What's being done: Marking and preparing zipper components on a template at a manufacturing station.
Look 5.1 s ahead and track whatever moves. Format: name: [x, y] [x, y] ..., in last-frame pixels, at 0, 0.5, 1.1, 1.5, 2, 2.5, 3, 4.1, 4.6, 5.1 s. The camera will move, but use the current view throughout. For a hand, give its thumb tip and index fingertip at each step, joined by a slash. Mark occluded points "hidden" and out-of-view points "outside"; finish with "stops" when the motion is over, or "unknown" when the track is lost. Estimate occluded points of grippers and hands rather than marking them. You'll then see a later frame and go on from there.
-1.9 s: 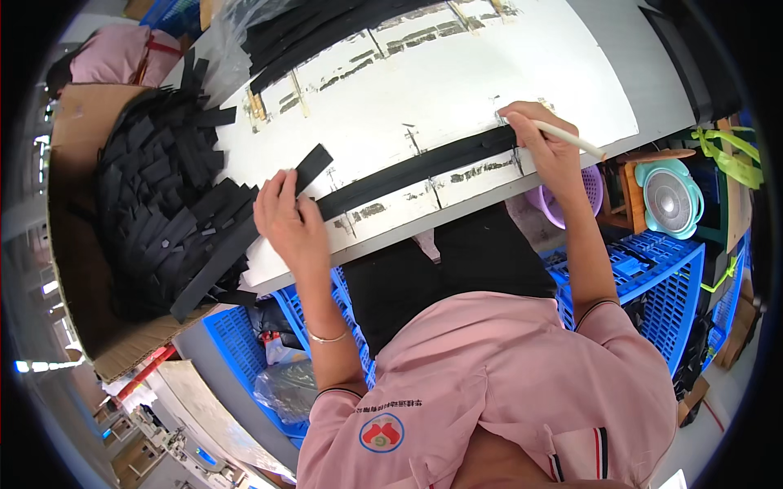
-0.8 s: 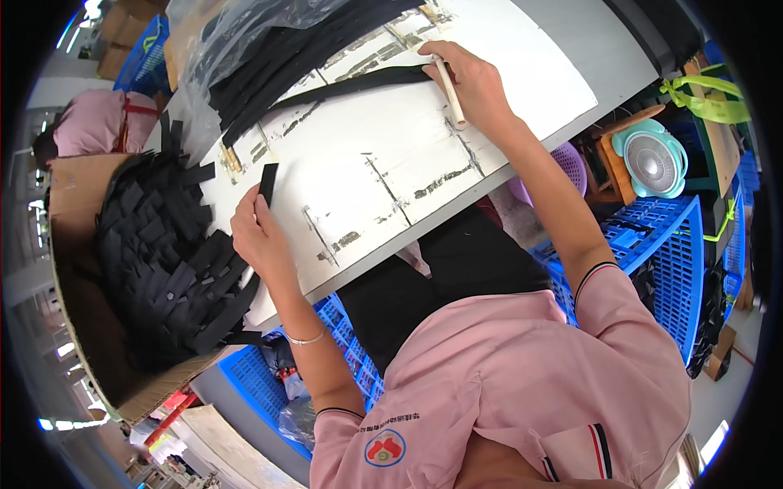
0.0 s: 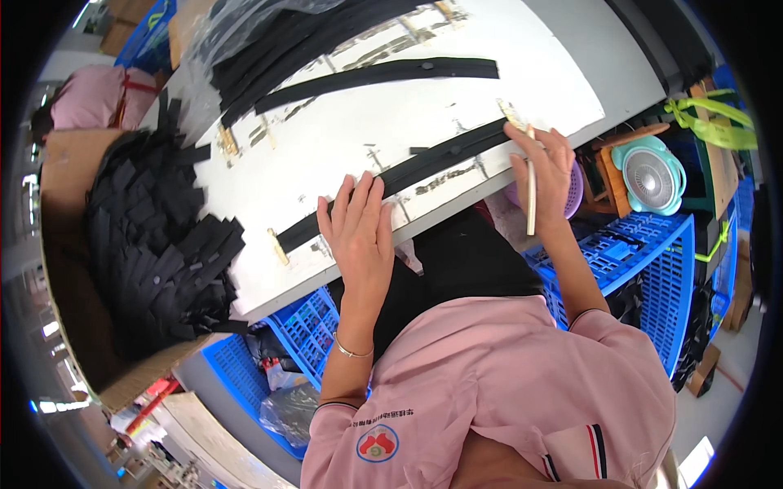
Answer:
white marking pencil: [531, 183] [531, 176] [367, 184] [365, 189] [366, 193] [449, 145] [444, 151] [524, 108] [509, 116] [506, 107]
left hand: [386, 208]/[380, 185] [361, 246]/[322, 223] [367, 243]/[321, 220] [369, 245]/[321, 222] [371, 244]/[323, 224] [365, 244]/[316, 224] [407, 220]/[386, 194] [428, 198]/[418, 177] [465, 157]/[460, 148] [461, 164]/[452, 144]
right hand: [511, 156]/[512, 127] [519, 144]/[512, 128] [327, 203]/[329, 202] [326, 207]/[328, 204] [331, 216]/[337, 220] [401, 150]/[403, 160] [397, 153]/[397, 161] [480, 108]/[476, 123] [473, 115]/[472, 127] [467, 126]/[474, 140]

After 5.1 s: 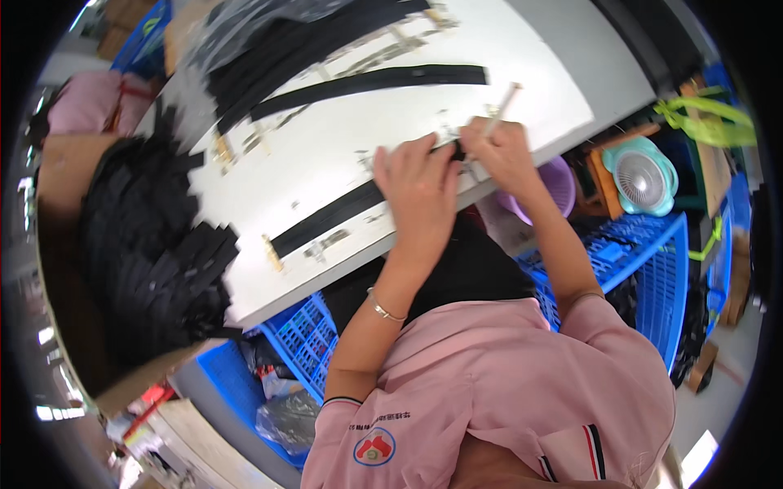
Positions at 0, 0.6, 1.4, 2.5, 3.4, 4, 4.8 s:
white marking pencil: [499, 112] [541, 114] [502, 112] [524, 174] [373, 183] [367, 192] [441, 146]
black zipper strip: [382, 188] [353, 121] stops
black zipper strip: hidden hidden [206, 261] [382, 182] [389, 189] [376, 196] [382, 188]
left hand: [454, 169]/[446, 149] [382, 154]/[368, 119] [236, 229]/[231, 220] [373, 237]/[332, 208] [362, 250]/[310, 227] stops
right hand: [460, 132]/[467, 146] [501, 107]/[491, 127] [464, 111]/[460, 127] [502, 164]/[497, 135] [332, 201]/[324, 201] [325, 212]/[325, 213] [397, 153]/[396, 164]

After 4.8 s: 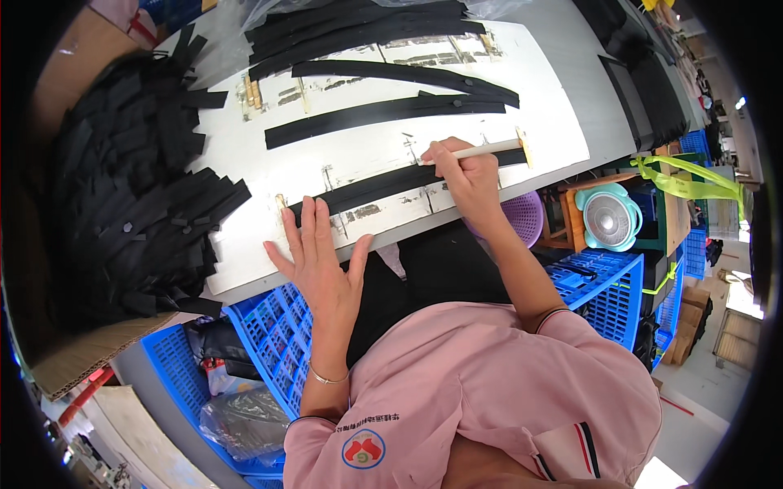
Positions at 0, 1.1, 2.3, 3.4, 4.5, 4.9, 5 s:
white marking pencil: [475, 150] [451, 157] [536, 139] [526, 145] [544, 150] [541, 146] [539, 145]
black zipper strip: [406, 178] [410, 175] [411, 177] [406, 181] [389, 116] stops
left hand: [368, 239]/[318, 204] [406, 189]/[402, 179] [477, 166]/[475, 160] [475, 170]/[473, 163] [392, 146]/[398, 124] [219, 215]/[218, 199] [213, 202]/[206, 184]
right hand: [434, 148]/[426, 159] [420, 166]/[423, 175] [505, 133]/[492, 145] [497, 144]/[490, 157] [519, 138]/[505, 149] [513, 136]/[499, 146] [511, 135]/[497, 145]

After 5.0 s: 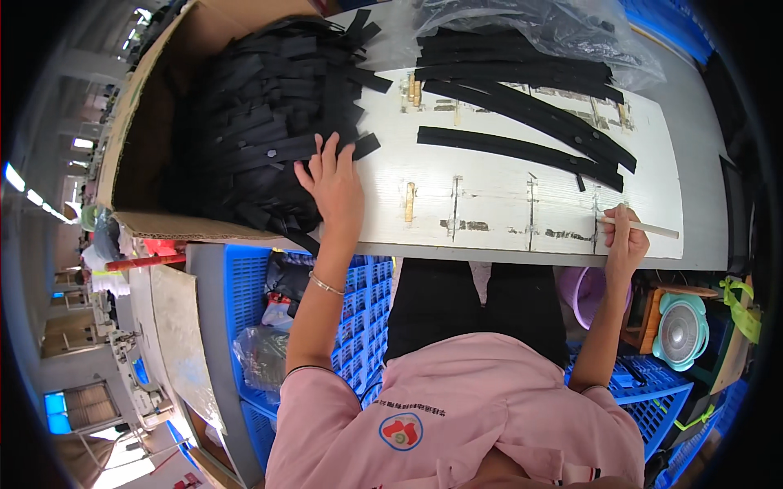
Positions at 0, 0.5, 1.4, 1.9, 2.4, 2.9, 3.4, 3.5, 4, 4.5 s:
white marking pencil: [641, 227] [649, 236] [619, 278] [562, 222] [510, 197] [510, 201] [587, 203] [585, 205] [582, 207] [569, 204]
black zipper strip: [284, 165] [355, 191] [524, 208] [514, 208] [516, 210] stops
left hand: [352, 164]/[352, 148] [435, 191]/[442, 182] [478, 245]/[462, 203] [470, 250]/[441, 205] unknown
right hand: [621, 208]/[607, 214] [624, 210]/[613, 207] [614, 248]/[626, 227] [536, 203]/[525, 191] [472, 191]/[467, 190] [472, 199]/[468, 204] [555, 190]/[545, 196] [555, 190]/[546, 196] [551, 193]/[543, 200] [543, 207]/[539, 217]

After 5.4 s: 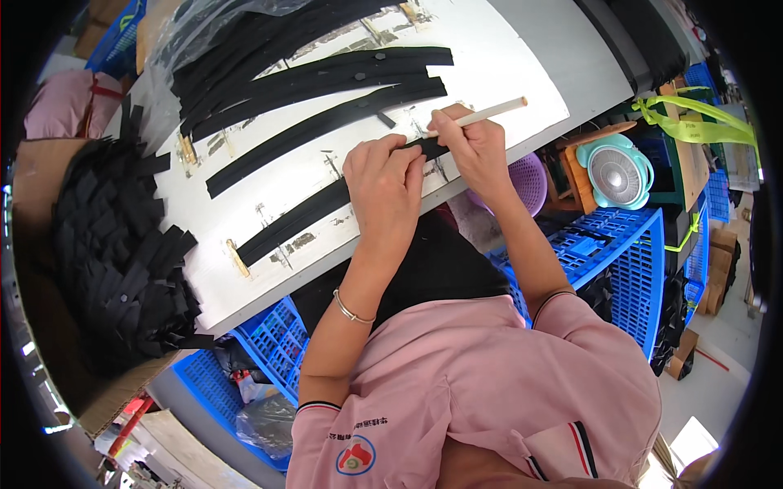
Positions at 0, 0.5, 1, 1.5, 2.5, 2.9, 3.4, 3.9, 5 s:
white marking pencil: [480, 116] [480, 111] [489, 107] [463, 135] [121, 284] [167, 287] [282, 181] [273, 208] [363, 196]
black zipper strip: [346, 191] [345, 188] [345, 188] [319, 202] [176, 276] [176, 276] [258, 183] [296, 82] [296, 82]
black zipper strip: hidden hidden hidden hidden hidden hidden hidden [188, 301] [233, 255]
bunch of black zipper strips: hidden hidden hidden hidden [117, 306] [148, 311] [162, 281] stops
left hand: [420, 161]/[416, 153] [394, 166]/[388, 154] unknown
right hand: [436, 117]/[432, 129] [440, 125]/[438, 142] [450, 110]/[443, 127] [429, 119]/[413, 103] [117, 310]/[87, 289] [175, 308]/[144, 296] [267, 198]/[231, 167] [258, 220]/[235, 199] [349, 194]/[334, 190]

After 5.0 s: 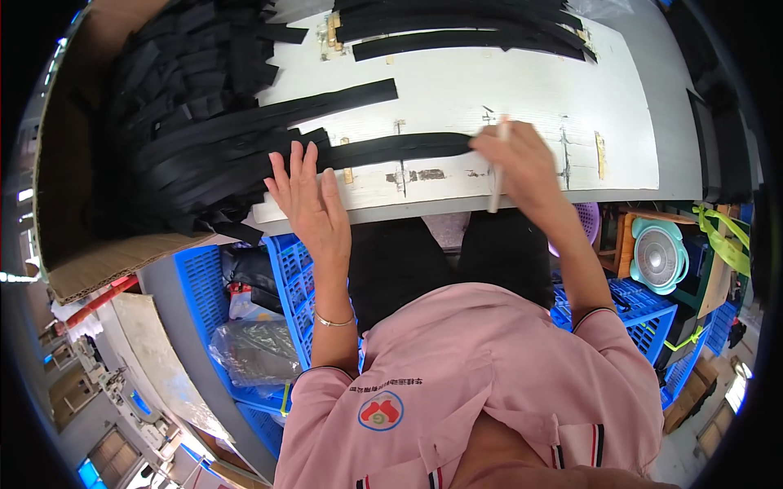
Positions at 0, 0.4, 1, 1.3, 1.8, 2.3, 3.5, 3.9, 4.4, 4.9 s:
white marking pencil: [499, 165] [543, 187] [592, 206] [603, 194] [475, 133] [467, 138] [555, 137] [547, 136] [547, 143] [605, 158]
black zipper strip: [349, 155] [435, 144] [480, 146] [477, 145] [479, 145] [474, 143] [481, 148] [481, 148] [483, 146] [493, 148]
left hand: [327, 174]/[313, 146] [402, 189]/[393, 152] [418, 195]/[400, 154] [411, 194]/[390, 155] [418, 190]/[396, 153] [417, 189]/[397, 152] [429, 193]/[414, 154] [481, 155]/[479, 146] [476, 156]/[474, 149] [509, 157]/[510, 149]
right hand: [486, 157]/[478, 146] [533, 172]/[539, 161] [574, 186]/[597, 167] [589, 166]/[599, 142] [423, 131]/[421, 132] [417, 137]/[416, 137] [511, 123]/[505, 133] [507, 122]/[503, 132] [508, 137]/[504, 149] [574, 136]/[567, 143]

